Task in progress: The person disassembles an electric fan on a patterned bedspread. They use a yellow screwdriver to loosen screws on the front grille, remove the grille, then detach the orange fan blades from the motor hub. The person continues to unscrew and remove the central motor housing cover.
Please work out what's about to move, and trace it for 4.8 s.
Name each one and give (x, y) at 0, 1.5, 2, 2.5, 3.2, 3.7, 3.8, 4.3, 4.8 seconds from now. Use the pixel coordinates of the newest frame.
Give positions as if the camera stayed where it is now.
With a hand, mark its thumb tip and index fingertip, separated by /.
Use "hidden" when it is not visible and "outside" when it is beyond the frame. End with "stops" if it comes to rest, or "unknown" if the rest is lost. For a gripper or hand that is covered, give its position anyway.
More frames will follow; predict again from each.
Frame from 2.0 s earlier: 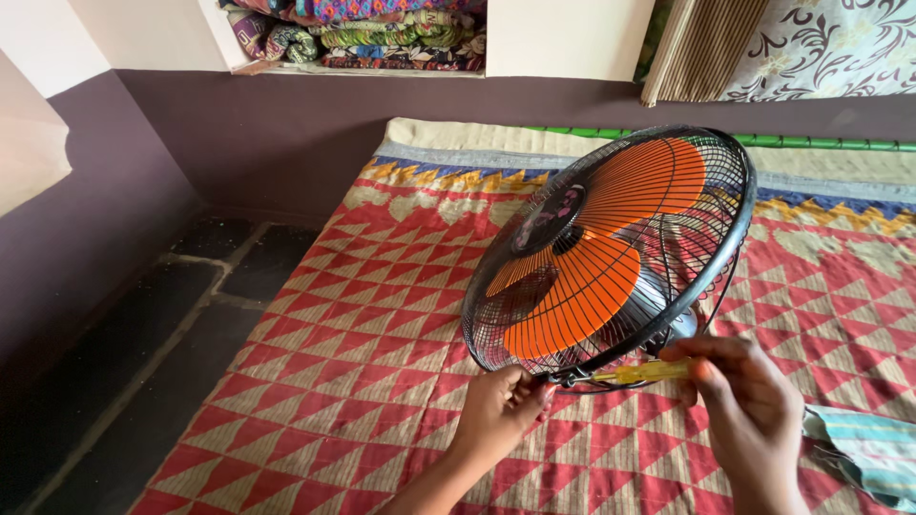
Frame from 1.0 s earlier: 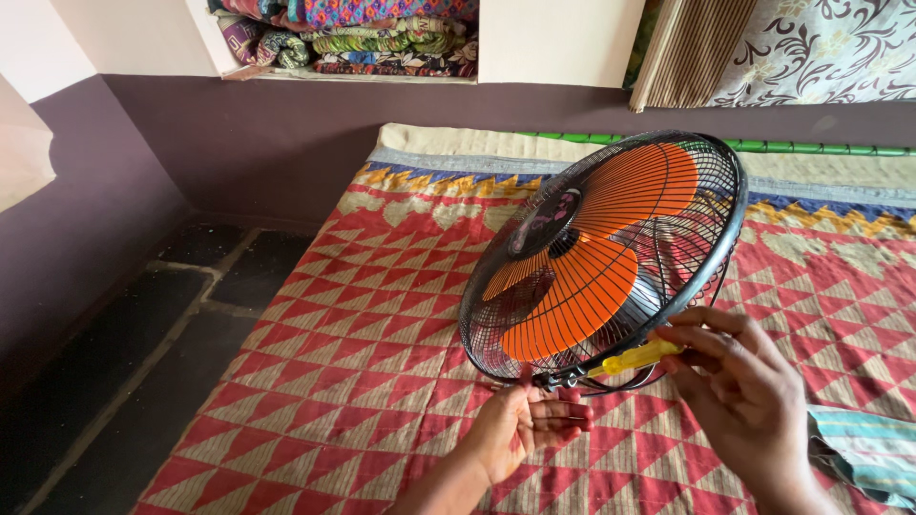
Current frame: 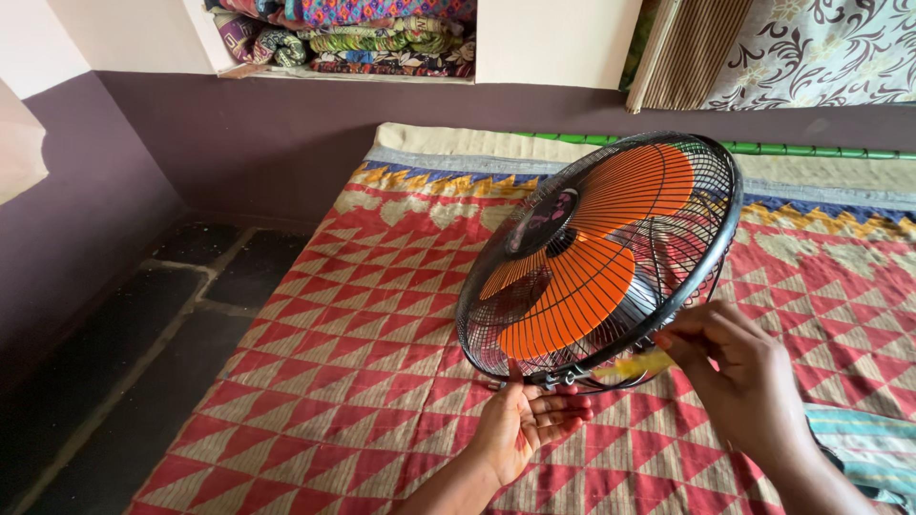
yellow screwdriver: (633, 366) (624, 340) (625, 351) (621, 364) (656, 353) (645, 364) (639, 365) (637, 368) (633, 370)
left hand: (529, 380)/(569, 392) (517, 371)/(574, 391) (513, 371)/(573, 392) (520, 371)/(574, 391) (515, 373)/(573, 391) stops
right hand: (667, 343)/(667, 329) (667, 329)/(636, 302) (663, 354)/(624, 321) (651, 374)/(630, 345) (691, 356)/(679, 328) (683, 367)/(664, 340) (678, 366)/(655, 338) (676, 371)/(661, 342) (676, 373)/(663, 350)

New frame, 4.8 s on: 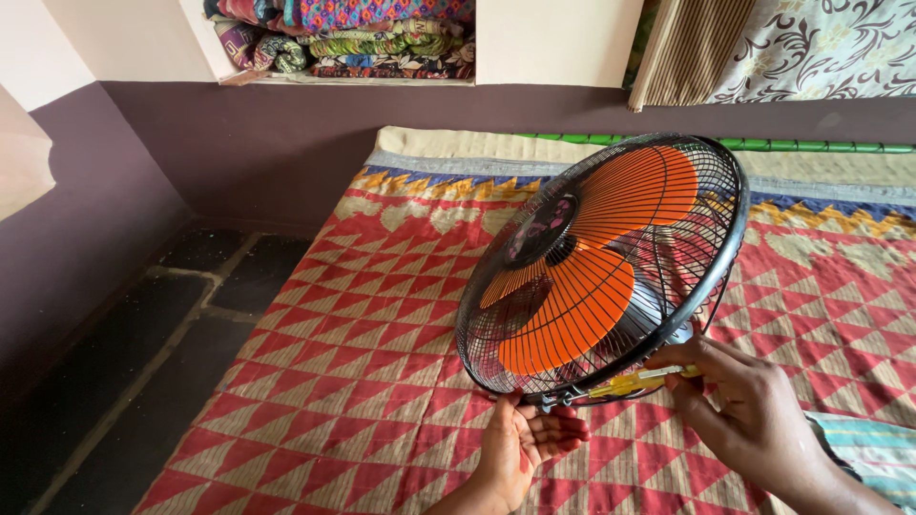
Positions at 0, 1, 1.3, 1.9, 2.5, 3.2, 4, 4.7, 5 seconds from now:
black grille clamp ring: (698, 293) (688, 291) (692, 290) (687, 293) (696, 287) (696, 286) (695, 287) (706, 284) (714, 282)
left hand: (508, 389)/(570, 416) (501, 386)/(563, 410) (500, 387)/(563, 414) (509, 392)/(565, 452) (614, 396)/(637, 368) (613, 390)/(629, 367) (638, 401)/(638, 382) (631, 410)/(636, 384) (626, 407)/(635, 387)
right hand: (675, 387)/(660, 362) (664, 399)/(655, 347) (669, 408)/(658, 360) (658, 399)/(626, 369) (660, 390)/(617, 320) (667, 387)/(643, 355) (668, 390)/(662, 361) (659, 400)/(642, 375) (665, 413)/(647, 391)

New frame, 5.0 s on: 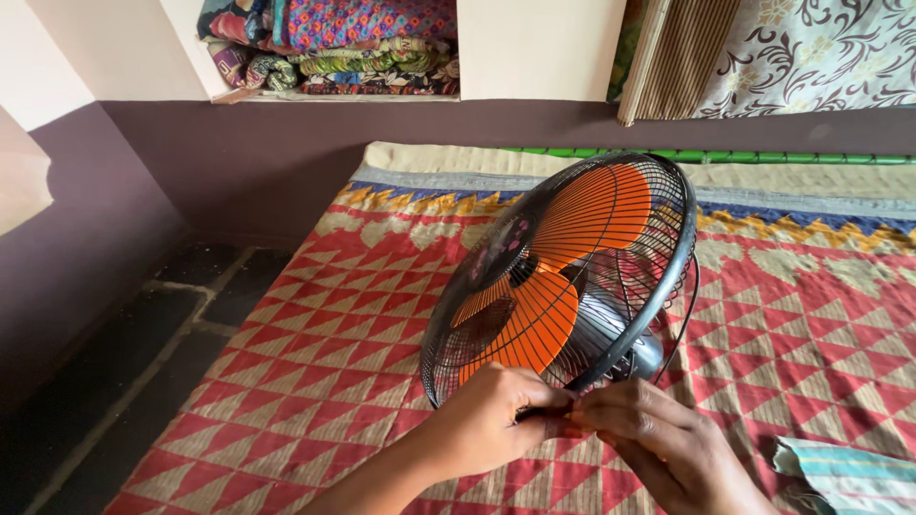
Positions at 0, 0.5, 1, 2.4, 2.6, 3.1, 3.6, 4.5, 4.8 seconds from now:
electric fan with orange blades: (561, 283) (569, 277) (571, 275) (565, 279) (567, 278) (555, 285) (539, 291) stops
yellow screwdriver: (572, 415) (601, 415) (596, 418) (594, 425) (592, 426) (568, 430) (558, 422) (564, 416) (553, 429)
left hand: (566, 435)/(577, 414) (551, 424)/(588, 402) (554, 421)/(589, 402) (544, 425)/(585, 409) (554, 429)/(582, 412) (551, 440)/(571, 423) (554, 438)/(559, 406) (564, 445)/(569, 406) (565, 456)/(580, 409)
right hand: (609, 441)/(589, 418) (612, 425)/(617, 392) (609, 430)/(612, 393) (607, 435)/(612, 402) (602, 436)/(605, 406) (597, 439)/(580, 421) (593, 420)/(593, 393) (604, 418)/(605, 394) (607, 456)/(591, 414)

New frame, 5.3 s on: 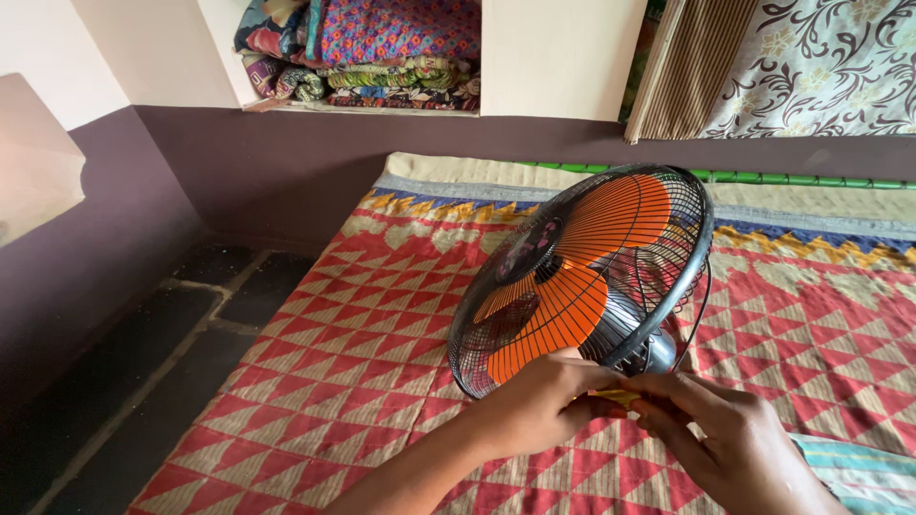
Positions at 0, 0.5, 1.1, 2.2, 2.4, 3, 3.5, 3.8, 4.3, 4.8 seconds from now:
yellow screwdriver: (615, 396) (612, 408) (593, 402) (615, 428) hidden hidden hidden hidden (647, 409) (635, 393)
black grille clamp ring: (676, 295) (672, 299) (669, 300) (667, 308) (664, 310) (663, 304) (657, 304) (660, 308) (666, 308) (673, 308)
left hand: (605, 413)/(628, 397) (602, 422)/(622, 404) (607, 426)/(608, 394) (509, 435)/(511, 414) (520, 428)/(515, 416) (511, 424)/(506, 406) (519, 418)/(512, 407) (519, 428)/(516, 416) (552, 448)/(532, 408) (545, 423)/(527, 416)
right hand: (648, 415)/(635, 385) (642, 434)/(628, 398) (643, 433)/(623, 408) (609, 425)/(603, 415) (580, 443)/(577, 422) (550, 416)/(542, 382) (550, 407)/(543, 379) (566, 418)/(538, 389) (653, 388)/(644, 367) (632, 399)/(646, 373)

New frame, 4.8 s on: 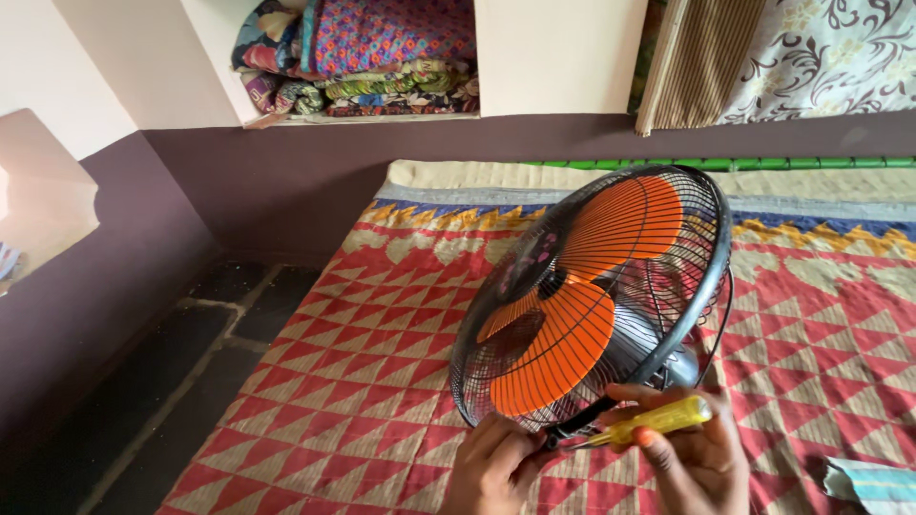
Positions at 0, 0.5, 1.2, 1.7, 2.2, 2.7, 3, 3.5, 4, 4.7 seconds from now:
yellow screwdriver: (647, 422) (627, 425) (621, 424) (628, 421) (627, 421) (620, 433) (613, 436) (614, 433) (608, 435) (618, 442)
black grille clamp ring: (686, 323) (688, 313) (689, 311) (689, 312) (688, 313) (684, 317) (691, 322) (700, 330) (682, 332) (674, 338)
left hand: (551, 455)/(531, 448) (550, 455)/(526, 451) (546, 453)/(526, 453) (543, 452)/(527, 451) (547, 454)/(528, 452) (556, 457)/(534, 444) (555, 452)/(571, 411) (590, 454)/(591, 428) (598, 464)/(596, 439) (597, 465)/(598, 432)
right hand: (644, 429)/(659, 398) (624, 439)/(635, 387) (619, 436)/(627, 395) (624, 434)/(634, 399) (624, 434)/(632, 400) (612, 441)/(620, 401) (608, 453)/(611, 408) (623, 452)/(622, 405) (632, 443)/(638, 417) (619, 466)/(628, 413)

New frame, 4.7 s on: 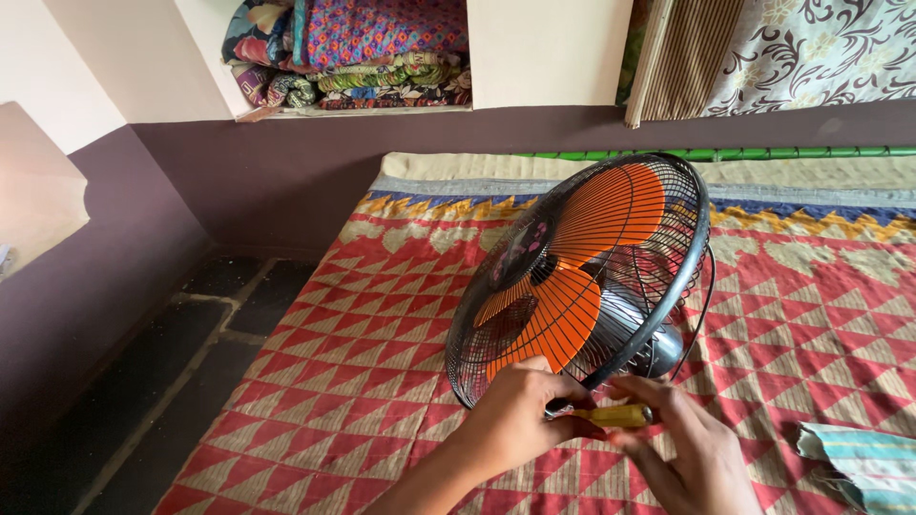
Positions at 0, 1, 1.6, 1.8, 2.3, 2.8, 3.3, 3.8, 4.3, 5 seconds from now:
electric fan with orange blades: (578, 283) (580, 284) (583, 284) (582, 286) (583, 284) (594, 267) (604, 265) (584, 258) (526, 261) (526, 261)
yellow screwdriver: (613, 415) (594, 412) (648, 441) (655, 453) (653, 480) (786, 456) (788, 476) (784, 446) stops
black grille clamp ring: (667, 305) (669, 305) (759, 339) (759, 339) (759, 339) (759, 339) (805, 359) (823, 167) (326, 205) (561, 257)
left hand: (593, 434)/(594, 403) (592, 432)/(595, 398) (534, 441)/(527, 406) (540, 439)/(531, 406) (541, 414)/(514, 366) (514, 377)/(491, 319) (519, 376)/(478, 322) (482, 370)/(478, 316) (326, 332)/(354, 303) (414, 349)/(403, 342)
right hand: (613, 435)/(622, 386) (622, 430)/(606, 406) (663, 429)/(653, 404) (661, 428)/(657, 403) (642, 450)/(637, 440) (787, 411)/(782, 406) (756, 415)/(760, 417) (800, 151)/(812, 137) (622, 75)/(634, 44) (627, 166)/(637, 134)

